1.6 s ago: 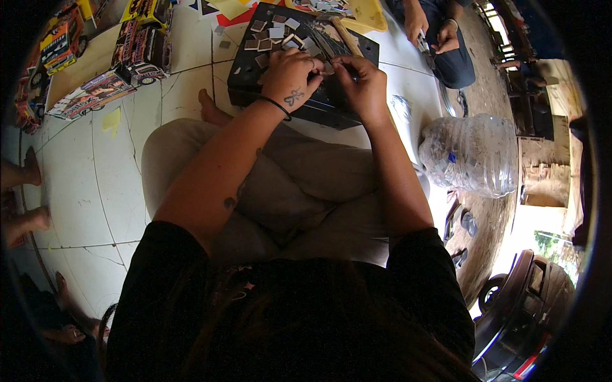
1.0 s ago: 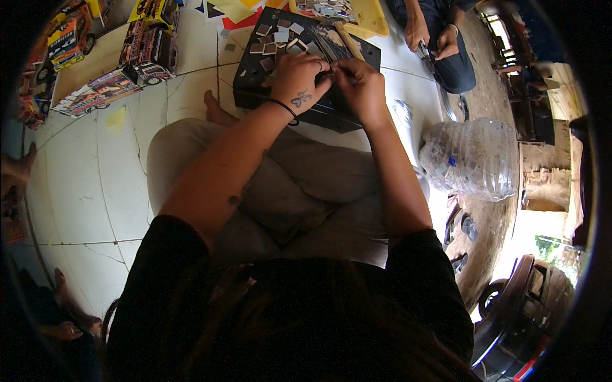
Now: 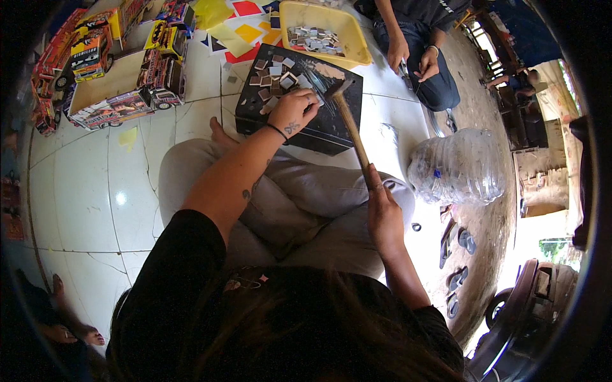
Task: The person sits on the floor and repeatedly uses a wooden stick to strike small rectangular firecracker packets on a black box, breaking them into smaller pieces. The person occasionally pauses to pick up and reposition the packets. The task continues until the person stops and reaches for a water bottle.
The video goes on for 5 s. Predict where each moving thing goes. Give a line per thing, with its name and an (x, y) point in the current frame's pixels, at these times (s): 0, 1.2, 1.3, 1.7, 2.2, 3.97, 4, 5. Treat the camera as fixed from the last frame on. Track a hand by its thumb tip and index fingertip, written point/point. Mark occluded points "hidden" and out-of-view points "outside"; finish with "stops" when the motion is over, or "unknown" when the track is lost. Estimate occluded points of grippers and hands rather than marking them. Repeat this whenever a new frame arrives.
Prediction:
wooden-handled hammer: (354, 134) (366, 93) (357, 93) (349, 86) stops
small grey square piece: (319, 100) (319, 101) (319, 103) (316, 123) hidden hidden hidden hidden
thin metal wire: hidden hidden hidden (323, 107) (332, 99) (337, 103) (337, 103) (341, 100)
left hand: (317, 106)/(317, 103) (318, 107)/(315, 103) (316, 104)/(313, 101) (320, 113)/(315, 114) (327, 102)/(328, 112) (330, 105)/(329, 115) (331, 106)/(329, 115) (334, 104)/(333, 110)
right hand: (374, 197)/(373, 165) (381, 127)/(384, 114) (373, 125)/(376, 114) (330, 107)/(333, 95) (340, 94)/(333, 95) (344, 97)/(338, 100) (344, 98)/(338, 101) (348, 92)/(339, 98)

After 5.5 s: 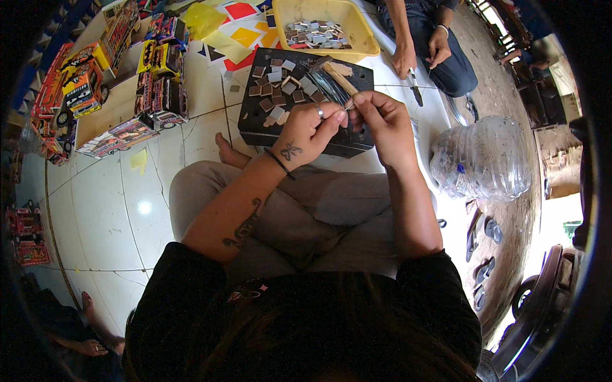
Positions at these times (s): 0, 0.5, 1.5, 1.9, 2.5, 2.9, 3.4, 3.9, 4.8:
wooden-handled hammer: (352, 91) (352, 91) (352, 91) (352, 91) (352, 91) (363, 99) (370, 135) (371, 136) (383, 135)
thin metal wire: (350, 109) (348, 96) (331, 106) (326, 103) (322, 102) hidden hidden hidden hidden
left hand: (340, 113)/(341, 122) (324, 108)/(331, 100) (316, 116)/(316, 110) (316, 116)/(315, 113) (321, 111)/(319, 107) (325, 107)/(320, 106) (325, 109)/(322, 107) (325, 110)/(321, 109) (321, 102)/(319, 98)
right hand: (354, 98)/(347, 107) (362, 90)/(358, 89) (337, 103)/(339, 101) (332, 104)/(334, 104) (325, 107)/(328, 101) (378, 117)/(379, 94) (394, 186)/(398, 159) (393, 188)/(394, 159) (402, 179)/(405, 156)

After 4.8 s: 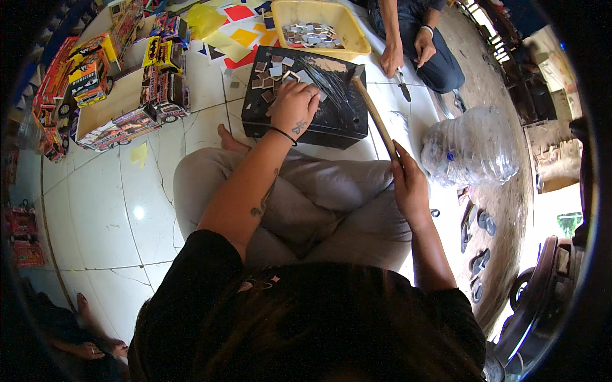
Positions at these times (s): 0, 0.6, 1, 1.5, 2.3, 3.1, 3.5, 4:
wooden-handled hammer: (377, 120) (350, 87) stops
thin metal wire: hidden (322, 100) (328, 94) (330, 93) (338, 95) (342, 98) (343, 99) (329, 96)
left hand: (318, 95)/(317, 91) (318, 99)/(312, 98) (322, 99)/(321, 97) (324, 100)/(322, 98) (334, 98)/(333, 103) (330, 98)/(334, 116) (332, 100)/(336, 118) (320, 107)/(323, 97)
right hand: (395, 162)/(397, 142) (346, 102)/(351, 86) (333, 93)/(332, 91) (335, 94)/(332, 93) (344, 91)/(342, 96) (346, 94)/(342, 101) (346, 93)/(342, 103) (338, 92)/(340, 93)

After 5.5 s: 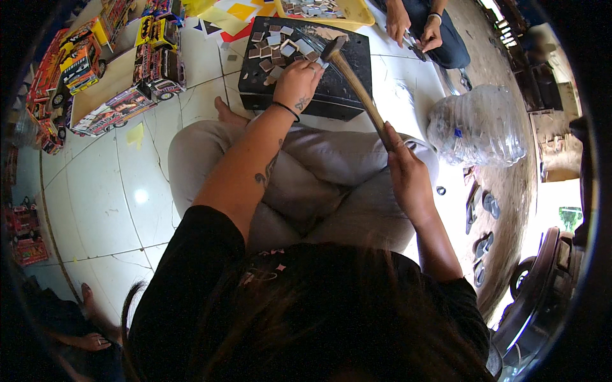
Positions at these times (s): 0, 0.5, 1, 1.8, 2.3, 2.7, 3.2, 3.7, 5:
wooden-handled hammer: (364, 97) (365, 99) (381, 63) (353, 36) (353, 36) (353, 36) (353, 36) (353, 36) (375, 81)
small grey square piece: (322, 63) (322, 65) (319, 75) hidden hidden hidden hidden hidden hidden
small grey square piece: hidden hidden hidden hidden (273, 56) (293, 64) (318, 74) (321, 72) (319, 69)
thin metal wire: hidden hidden hidden hidden hidden (340, 57) (337, 53) (327, 64) hidden
left hand: (322, 71)/(316, 72) (321, 73)/(318, 70) (320, 75)/(317, 72) (273, 72)/(261, 67) (278, 83)/(270, 71) (292, 70)/(291, 61) (319, 78)/(318, 75) (320, 78)/(317, 74) (324, 70)/(321, 69)
right hand: (393, 154)/(392, 124) (391, 156)/(389, 124) (391, 91)/(391, 74) (331, 27)/(330, 29) (333, 65)/(338, 63) (341, 53)/(343, 57) (336, 61)/(332, 59) (329, 66)/(331, 65) (401, 148)/(403, 118)

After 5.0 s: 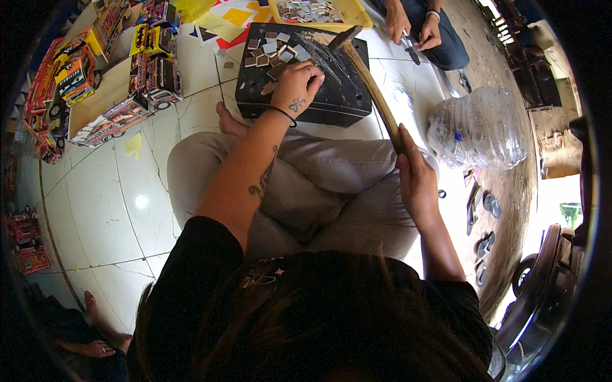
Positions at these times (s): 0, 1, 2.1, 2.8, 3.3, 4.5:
wooden-handled hammer: (375, 92) (381, 98) (359, 58) stops
small grey square piece: (317, 76) (312, 85) outside hidden hidden hidden
thin metal wire: hidden hidden hidden (341, 72) (322, 75) (319, 78)
left hand: (322, 77)/(319, 76) (320, 82)/(317, 80) outside (304, 84)/(302, 77) (314, 88)/(310, 82) (317, 83)/(314, 81)
right hand: (401, 157)/(403, 126) (398, 173)/(402, 141) (347, 83)/(350, 71) (342, 65)/(343, 65) (328, 72)/(328, 68) (370, 92)/(372, 72)

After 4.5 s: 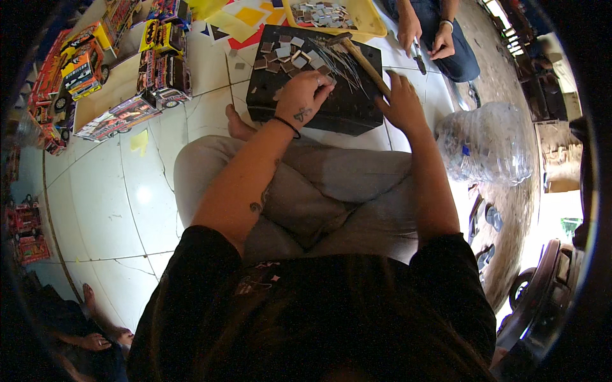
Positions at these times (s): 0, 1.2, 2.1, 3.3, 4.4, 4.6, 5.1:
wooden-handled hammer: (377, 79) (383, 115) (383, 110) (380, 67) stops
thin metal wire: hidden hidden hidden (359, 76) (335, 75) (332, 76) (327, 80)
left hand: (330, 88)/(327, 85) (329, 86)/(326, 84) (328, 86)/(325, 83) (323, 53)/(319, 45) (324, 91)/(320, 82) (325, 91)/(320, 81) (329, 88)/(325, 79)
right hand: (382, 99)/(385, 79) (407, 178)/(410, 151) (406, 162)/(408, 139) (362, 67)/(361, 67) (336, 77)/(339, 76) (334, 77)/(337, 75) (331, 81)/(333, 79)

